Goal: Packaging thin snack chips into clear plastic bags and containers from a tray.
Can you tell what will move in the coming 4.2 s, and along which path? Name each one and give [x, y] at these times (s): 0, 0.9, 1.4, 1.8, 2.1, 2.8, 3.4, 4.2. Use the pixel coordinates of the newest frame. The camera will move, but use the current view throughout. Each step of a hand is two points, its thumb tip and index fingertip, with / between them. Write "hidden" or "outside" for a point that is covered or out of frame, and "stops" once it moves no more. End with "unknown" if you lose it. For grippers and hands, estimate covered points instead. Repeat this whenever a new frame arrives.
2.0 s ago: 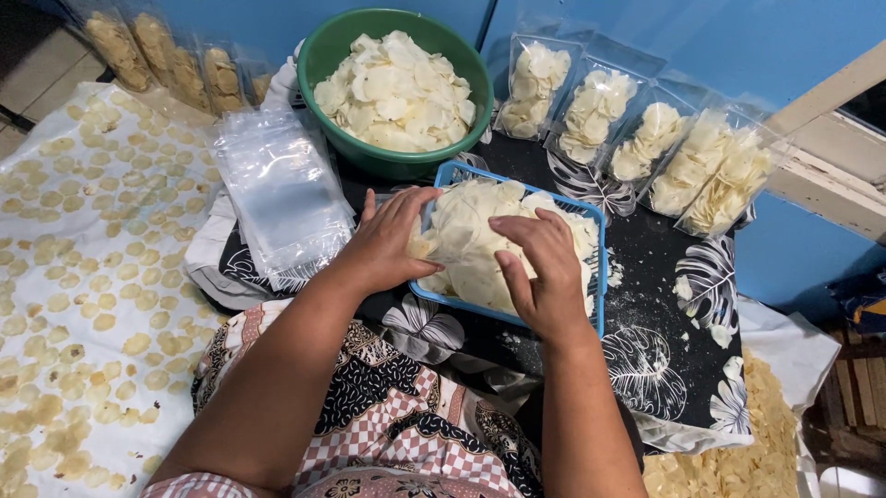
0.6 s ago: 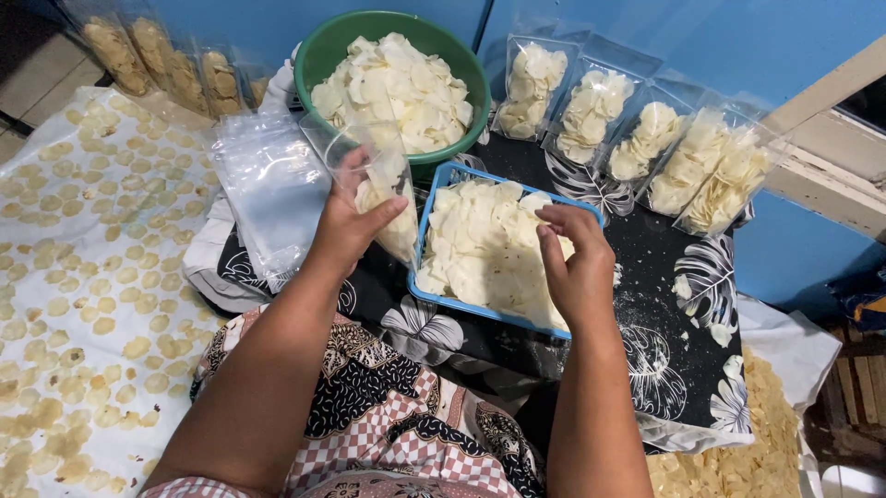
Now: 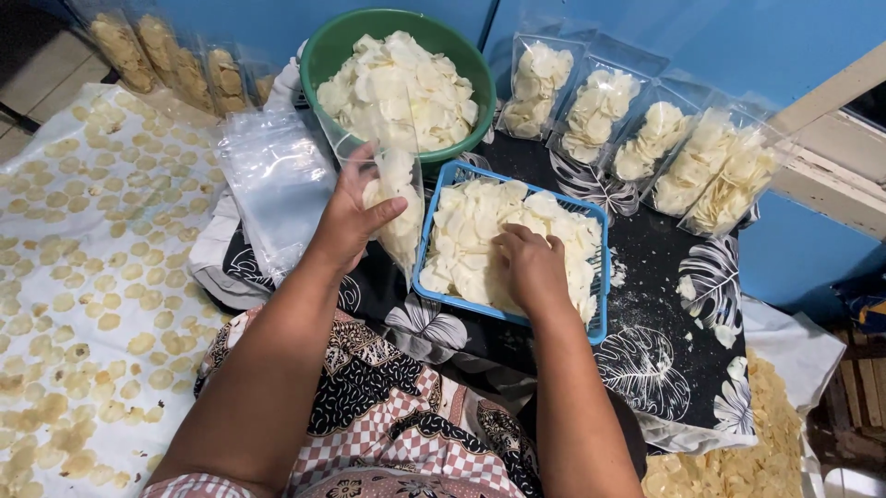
clear plastic bag partly filled with chips: [386, 187] [403, 232] [440, 225] [411, 199] [366, 154] [439, 209] [441, 214] [395, 191]
left hand: [406, 200]/[375, 145] [356, 185]/[428, 165] [418, 227]/[434, 189] [437, 223]/[418, 174] [395, 185]/[359, 148] [421, 253]/[410, 192] [426, 257]/[415, 195] [421, 228]/[401, 174]
right hand: [502, 258]/[493, 246] [535, 247]/[535, 245] [473, 252]/[474, 250] [512, 238]/[506, 231] [521, 273]/[514, 245] [540, 218]/[539, 217] [538, 218]/[528, 209] [529, 236]/[527, 230]

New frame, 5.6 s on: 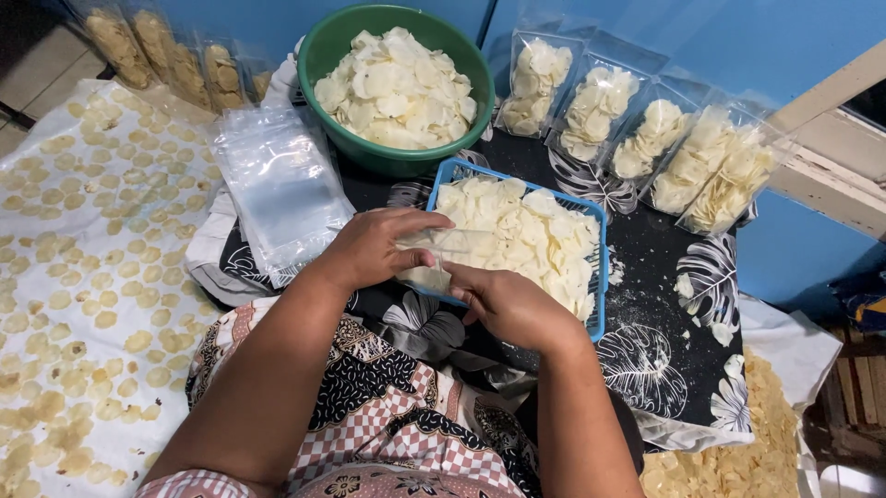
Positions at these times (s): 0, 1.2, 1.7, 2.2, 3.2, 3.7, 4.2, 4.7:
clear plastic bag partly filled with chips: [443, 256] [394, 205] [423, 211] [421, 205] [398, 202] [420, 195] [436, 217] [434, 212]
left hand: [438, 263]/[450, 222] [364, 179]/[394, 167] [407, 233]/[413, 178] [405, 223]/[408, 174] [377, 177]/[393, 157] [425, 217]/[409, 168] [439, 261]/[422, 193] [435, 253]/[418, 188]
right hand: [463, 290]/[444, 281] [483, 270]/[483, 266] [531, 219]/[521, 213] [483, 236]/[477, 205] [477, 281]/[477, 258] [484, 273]/[485, 261] [490, 223]/[492, 221] [505, 271]/[499, 260]

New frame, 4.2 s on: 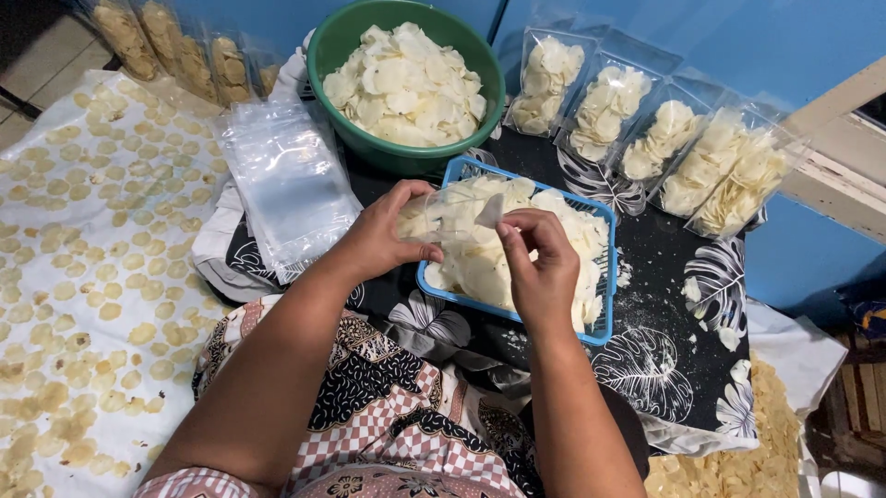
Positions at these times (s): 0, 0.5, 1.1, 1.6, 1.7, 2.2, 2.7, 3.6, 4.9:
right hand: [500, 225]/[503, 223] [512, 273]/[506, 261] [541, 227]/[530, 217] [501, 224]/[480, 217] [523, 220]/[504, 213] [498, 294]/[505, 282] [521, 246]/[531, 240] [508, 267]/[504, 260] [529, 228]/[526, 225]

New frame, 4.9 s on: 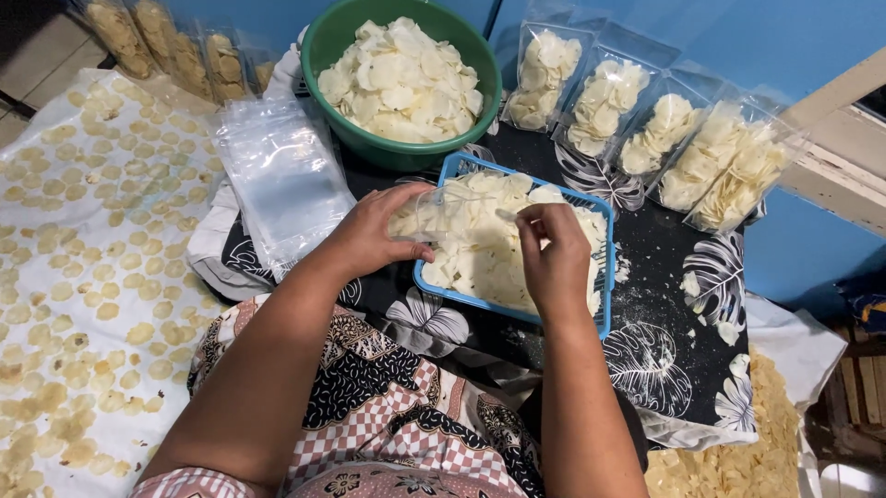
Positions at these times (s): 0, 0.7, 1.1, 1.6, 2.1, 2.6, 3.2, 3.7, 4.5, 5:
clear plastic bag partly filled with chips: [438, 220] [438, 220] [437, 219] [436, 219] [437, 219] [437, 219] [446, 224] [392, 193] [446, 180] [435, 207]
left hand: [437, 264]/[430, 187] [436, 265]/[430, 190] [437, 266]/[431, 189] [435, 264]/[429, 187] [435, 263]/[428, 186] [436, 265]/[430, 188] [435, 273]/[435, 193] [379, 195]/[382, 138] [471, 265]/[417, 156] [437, 277]/[423, 190]
right hand: [525, 222]/[522, 218] [524, 220]/[514, 208] [494, 257]/[491, 239] [516, 254]/[516, 246] [555, 295]/[550, 272] [545, 263]/[546, 261] [495, 230]/[496, 208] [511, 230]/[509, 209] [449, 250]/[480, 192] [451, 261]/[453, 245]

